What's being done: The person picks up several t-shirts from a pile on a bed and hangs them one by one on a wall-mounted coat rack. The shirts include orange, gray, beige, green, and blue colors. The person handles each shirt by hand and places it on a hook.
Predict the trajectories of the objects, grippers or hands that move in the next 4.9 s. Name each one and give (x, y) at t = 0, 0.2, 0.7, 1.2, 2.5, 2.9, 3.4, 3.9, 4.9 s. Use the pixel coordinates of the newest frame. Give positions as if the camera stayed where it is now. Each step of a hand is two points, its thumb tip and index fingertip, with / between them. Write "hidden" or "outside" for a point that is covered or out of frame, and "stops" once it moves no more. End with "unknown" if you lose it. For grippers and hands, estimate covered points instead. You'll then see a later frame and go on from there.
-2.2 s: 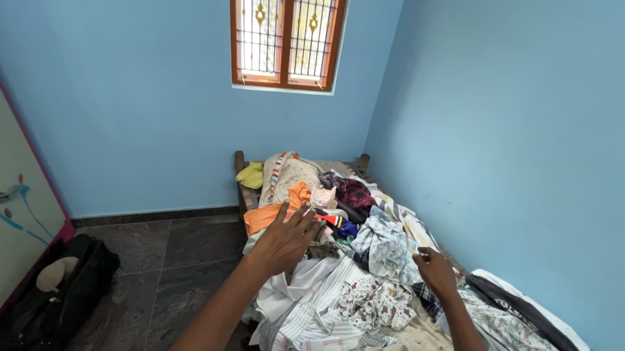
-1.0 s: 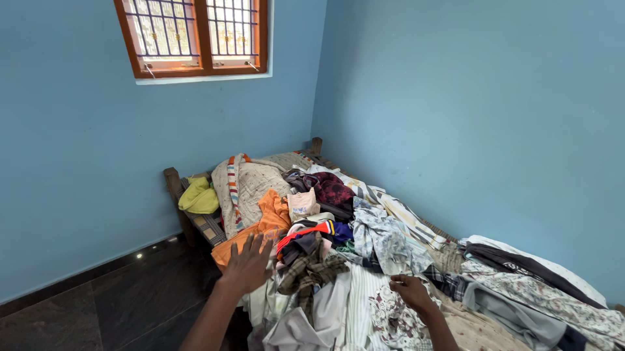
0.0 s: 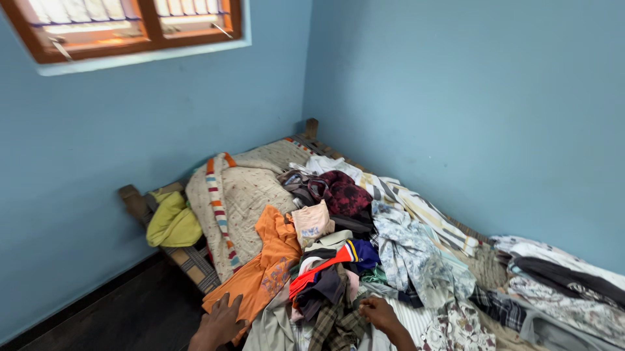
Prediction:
orange t-shirt: (266, 268) (266, 268) (266, 268) (272, 262) (309, 213) (341, 214) (441, 244) outside outside
left hand: (247, 324)/(240, 295) (251, 306)/(249, 285) (271, 265)/(268, 260) (277, 258)/(278, 253) (319, 219)/(327, 213) (360, 205)/(369, 182) (438, 207)/(434, 207) outside outside
right hand: (357, 305)/(356, 302) (339, 301)/(339, 301) (295, 286)/(293, 288) (297, 276)/(297, 280) (346, 197)/(338, 193) (395, 191)/(385, 188) (482, 264)/(514, 261) outside unknown

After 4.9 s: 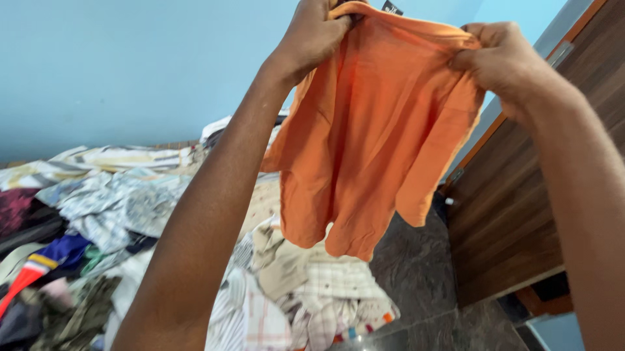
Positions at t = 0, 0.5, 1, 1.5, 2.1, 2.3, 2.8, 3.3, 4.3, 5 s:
orange t-shirt: (371, 132) (416, 87) (442, 80) (440, 29) (441, 13) (439, 7) outside outside outside outside
left hand: (347, 22)/(362, 14) (401, 6)/(413, 1) outside outside outside outside outside outside outside outside
right hand: (450, 57)/(440, 54) (481, 15)/(477, 15) outside outside outside outside outside outside outside outside

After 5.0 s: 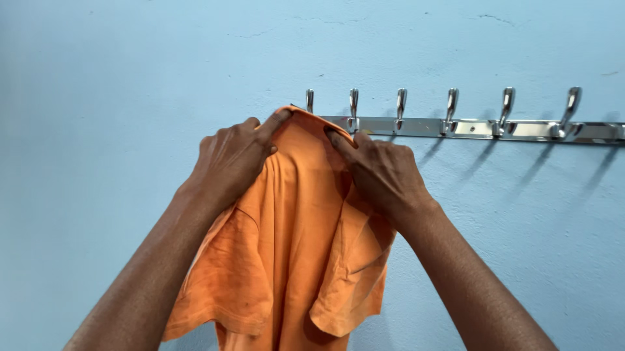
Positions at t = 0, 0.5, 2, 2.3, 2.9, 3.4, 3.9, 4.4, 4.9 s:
orange t-shirt: (293, 249) (288, 256) (299, 215) (298, 221) (304, 235) (289, 239) (285, 235) (276, 267) (231, 324)
left hand: (269, 150)/(286, 113) (265, 158)/(286, 140) (285, 140)/(285, 150) (291, 148)/(288, 157) (301, 164)/(297, 133) (290, 158)/(291, 122) (287, 126)/(293, 138) (246, 280)/(263, 235) outside
right hand: (356, 156)/(342, 133) (350, 180)/(329, 154) (326, 149)/(329, 123) (325, 157)/(329, 132) (327, 159)/(322, 147) (331, 166)/(324, 137) (351, 149)/(354, 135) (331, 250)/(336, 207) outside/(265, 350)

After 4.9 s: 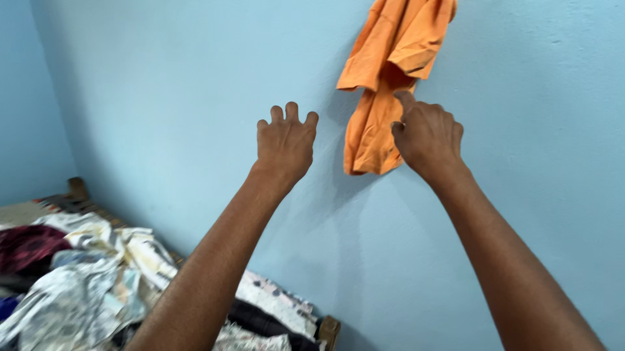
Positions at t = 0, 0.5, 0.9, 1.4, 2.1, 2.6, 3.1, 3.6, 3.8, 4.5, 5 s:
gray t-shirt: hidden hidden outside outside outside outside outside outside outside outside (163, 350)
left hand: (293, 146)/(303, 130) (157, 231)/(174, 208) outside outside outside outside outside outside outside outside outside
right hand: (398, 127)/(401, 93) (297, 173)/(298, 183) (164, 252)/(171, 252) outside outside outside outside outside outside outside (197, 320)/(195, 324)

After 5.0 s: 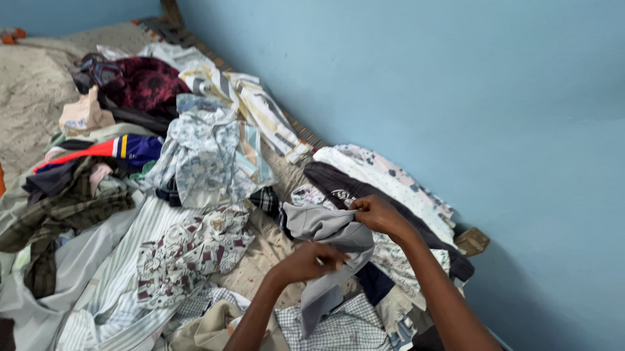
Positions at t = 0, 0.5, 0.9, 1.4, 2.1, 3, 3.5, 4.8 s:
gray t-shirt: (332, 249) (402, 248) (447, 243) (572, 281) outside outside hidden hidden
left hand: (338, 269)/(349, 261) (404, 226)/(397, 206) (461, 200)/(447, 193) outside/(591, 163) unknown
right hand: (357, 219)/(351, 219) (430, 194)/(419, 197) (540, 189)/(541, 194) outside unknown

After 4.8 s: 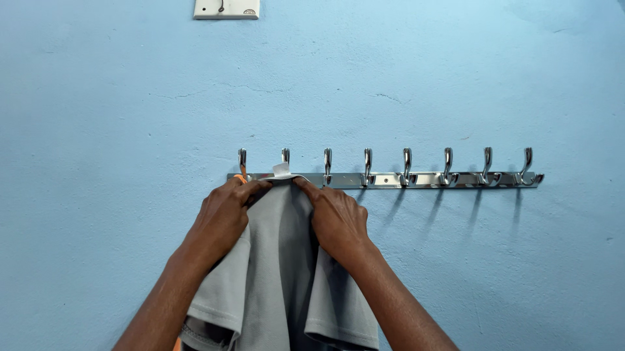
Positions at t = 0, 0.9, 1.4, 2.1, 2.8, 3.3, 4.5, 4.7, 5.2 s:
gray t-shirt: (281, 278) (286, 268) (289, 271) (291, 298) (286, 293) (284, 297) outside stops
left hand: (240, 205)/(268, 185) (257, 198)/(270, 171) (271, 205)/(267, 186) (291, 231)/(285, 201) (285, 282)/(293, 257) outside/(277, 349) unknown
right hand: (333, 210)/(301, 179) (319, 200)/(299, 175) (315, 215)/(301, 186) (315, 231)/(301, 184) (330, 302)/(310, 263) outside/(331, 339) unknown

